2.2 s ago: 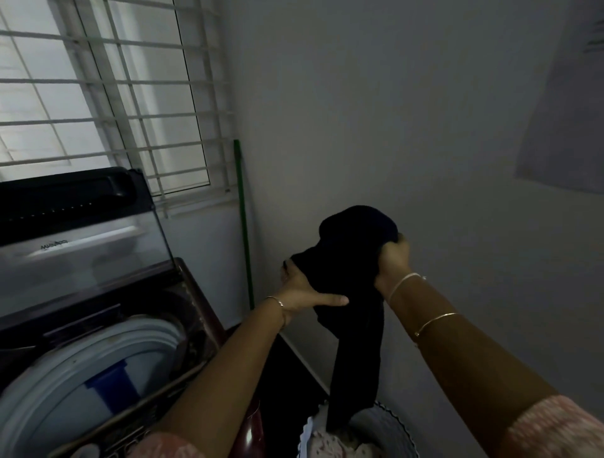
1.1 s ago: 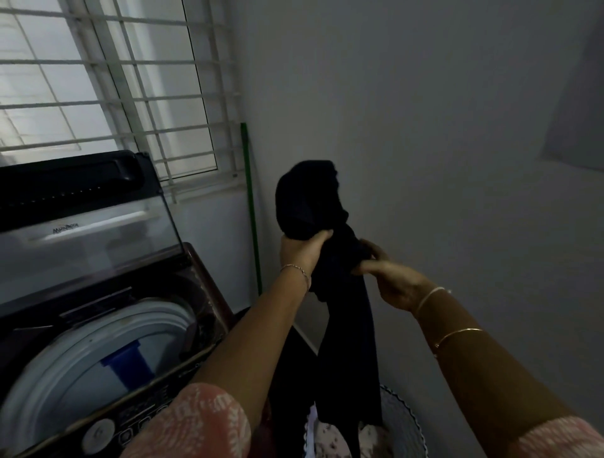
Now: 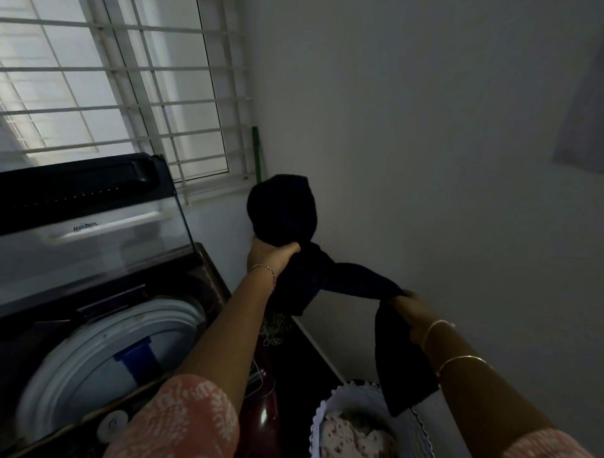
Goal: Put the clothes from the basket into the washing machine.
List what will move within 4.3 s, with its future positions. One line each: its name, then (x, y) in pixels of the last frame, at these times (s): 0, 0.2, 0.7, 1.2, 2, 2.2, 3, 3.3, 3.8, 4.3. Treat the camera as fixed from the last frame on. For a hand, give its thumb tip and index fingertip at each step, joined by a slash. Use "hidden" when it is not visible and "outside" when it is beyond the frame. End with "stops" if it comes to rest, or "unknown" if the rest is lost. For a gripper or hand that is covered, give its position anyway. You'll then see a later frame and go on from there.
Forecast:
dark navy garment: (304, 264) (320, 265) (353, 261) (350, 267) (289, 266) (239, 273) (112, 341) (121, 370) (142, 376) hidden
left hand: (302, 247)/(273, 235) (312, 261)/(285, 243) (366, 277)/(344, 259) (358, 253)/(337, 251) (258, 234)/(281, 241) (207, 249)/(235, 257) (83, 335)/(89, 331) (94, 350)/(109, 353) (116, 340)/(130, 340) (263, 324)/(278, 317)
right hand: (388, 304)/(388, 302) (387, 258)/(386, 272) (375, 219)/(373, 234) (351, 250)/(348, 255) (326, 235)/(293, 243) (276, 241)/(241, 252) (137, 286)/(116, 299) (129, 330)/(120, 344) (151, 318)/(141, 322) (311, 320)/(299, 319)

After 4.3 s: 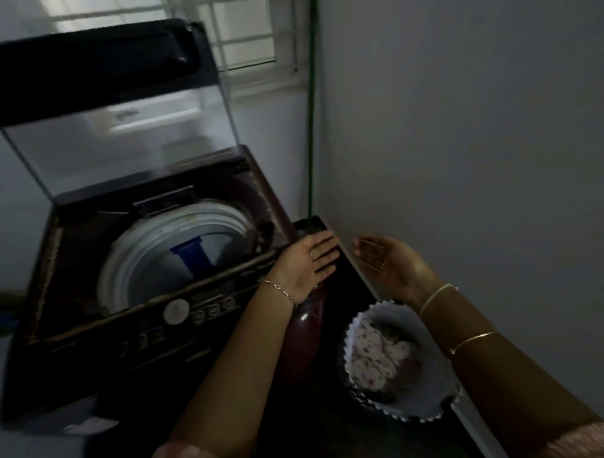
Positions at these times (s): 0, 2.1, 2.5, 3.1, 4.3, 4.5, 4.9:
pink striped floral garment: (377, 357) (372, 343) (380, 336) (418, 319) (468, 316) (498, 333) (541, 300)
right hand: (372, 240)/(358, 237) (392, 360)/(393, 357) (395, 344)/(391, 346) (431, 306)/(412, 300) (523, 237)/(526, 249) (519, 274)/(513, 257) (467, 320)/(487, 285)

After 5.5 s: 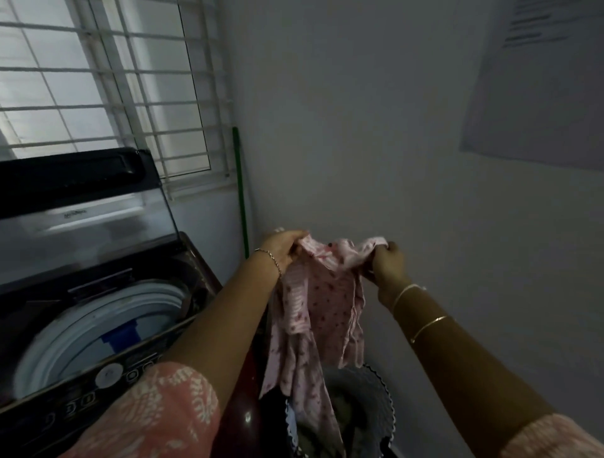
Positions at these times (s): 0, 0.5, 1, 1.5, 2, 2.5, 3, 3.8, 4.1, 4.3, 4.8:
pink striped floral garment: (319, 307) (335, 305) (328, 288) (325, 269) (342, 258) (340, 240) (332, 229) (341, 248) (324, 240) (321, 256) (319, 251)
left hand: (309, 235)/(305, 235) (325, 266)/(299, 261) (332, 213)/(326, 219) (320, 180)/(324, 193) (350, 211)/(351, 206) (326, 181)/(330, 184) (292, 150)/(300, 161) (312, 260)/(302, 253) (344, 255)/(311, 227) (334, 242)/(324, 235) (309, 210)/(307, 216)
right hand: (376, 245)/(368, 246) (341, 180)/(343, 195) (338, 237)/(346, 225) (352, 271)/(356, 274) (353, 160)/(348, 168) (315, 225)/(350, 176) (334, 258)/(342, 250) (346, 196)/(337, 190) (343, 187)/(331, 185) (338, 184)/(324, 188) (322, 276)/(324, 262)

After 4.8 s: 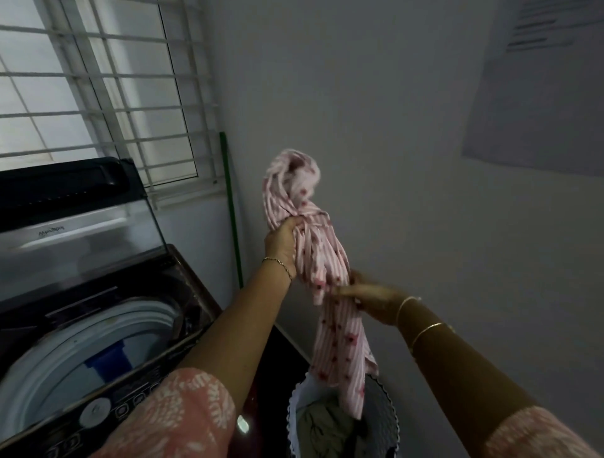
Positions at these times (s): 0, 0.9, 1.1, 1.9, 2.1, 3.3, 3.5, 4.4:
pink striped floral garment: (321, 264) (291, 251) (301, 256) (275, 270) (215, 285) (105, 377) (100, 386) hidden
left hand: (309, 222)/(306, 227) (284, 243)/(285, 243) (291, 264)/(289, 245) (297, 275)/(228, 231) (222, 267)/(154, 248) (106, 365)/(106, 386) (75, 400)/(97, 383) (281, 311)/(290, 309)
right hand: (326, 293)/(326, 276) (358, 276)/(351, 288) (353, 249)/(343, 265) (292, 263)/(278, 255) (218, 277)/(211, 270) (132, 329)/(106, 344) (127, 334)/(107, 348) (320, 307)/(310, 303)

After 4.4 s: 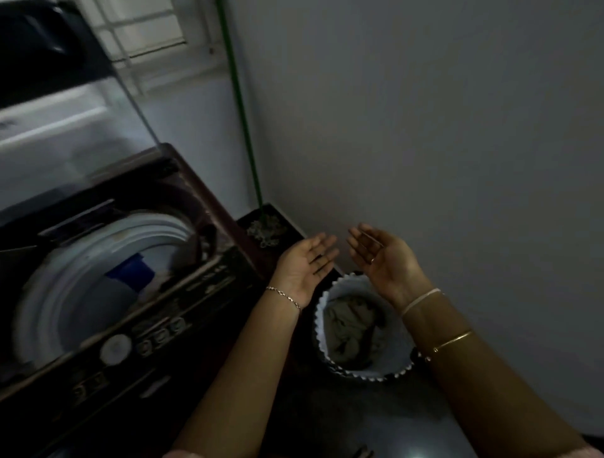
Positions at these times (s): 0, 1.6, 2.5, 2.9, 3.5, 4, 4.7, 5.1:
beige cloth: (351, 329) (351, 321) (356, 316) (376, 317) (418, 303) (476, 329) (445, 300) (274, 240)
left hand: (320, 238)/(330, 234) (344, 308)/(342, 310) (352, 307)/(354, 309) (369, 319)/(361, 309) (383, 250)/(407, 268) (456, 238)/(417, 186) (430, 197)/(344, 152) (280, 123)/(226, 113)
right hand: (370, 232)/(357, 228) (358, 318)/(363, 315) (365, 310)/(366, 305) (384, 297)/(381, 299) (432, 212)/(425, 215) (510, 151)/(489, 115) outside (290, 225)/(322, 113)

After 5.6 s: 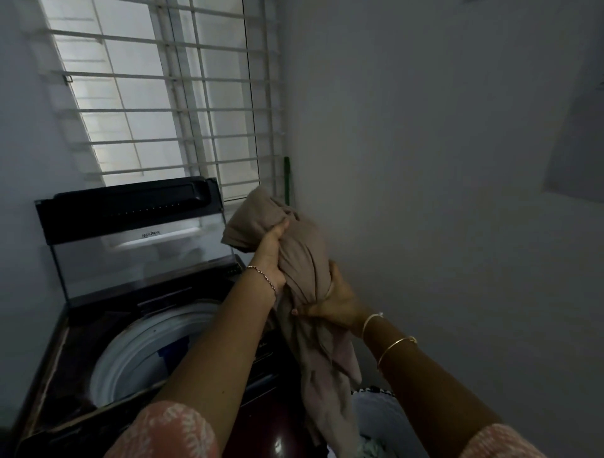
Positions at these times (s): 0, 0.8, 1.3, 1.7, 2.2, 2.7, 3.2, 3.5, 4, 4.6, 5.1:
beige cloth: (304, 279) (317, 271) (332, 280) (326, 271) (317, 261) (329, 268) (366, 273) (323, 283) (208, 292) (187, 331) (192, 342)
left hand: (295, 222)/(302, 235) (288, 271)/(262, 238) (343, 274)/(284, 227) (325, 242)/(294, 243) (299, 226)/(297, 236) (301, 239)/(321, 248) (319, 253)/(342, 260) (285, 258)/(300, 269) (177, 279)/(194, 289) (164, 341)/(163, 349) (170, 332)/(178, 335)
right hand: (295, 314)/(318, 261) (337, 249)/(321, 239) (339, 240)/(330, 228) (337, 283)/(352, 264) (377, 313)/(395, 310) (381, 290)/(376, 284) (395, 260)/(380, 256) (356, 268)/(340, 256) (228, 253)/(212, 261) (185, 309)/(186, 314) (194, 318)/(190, 325)

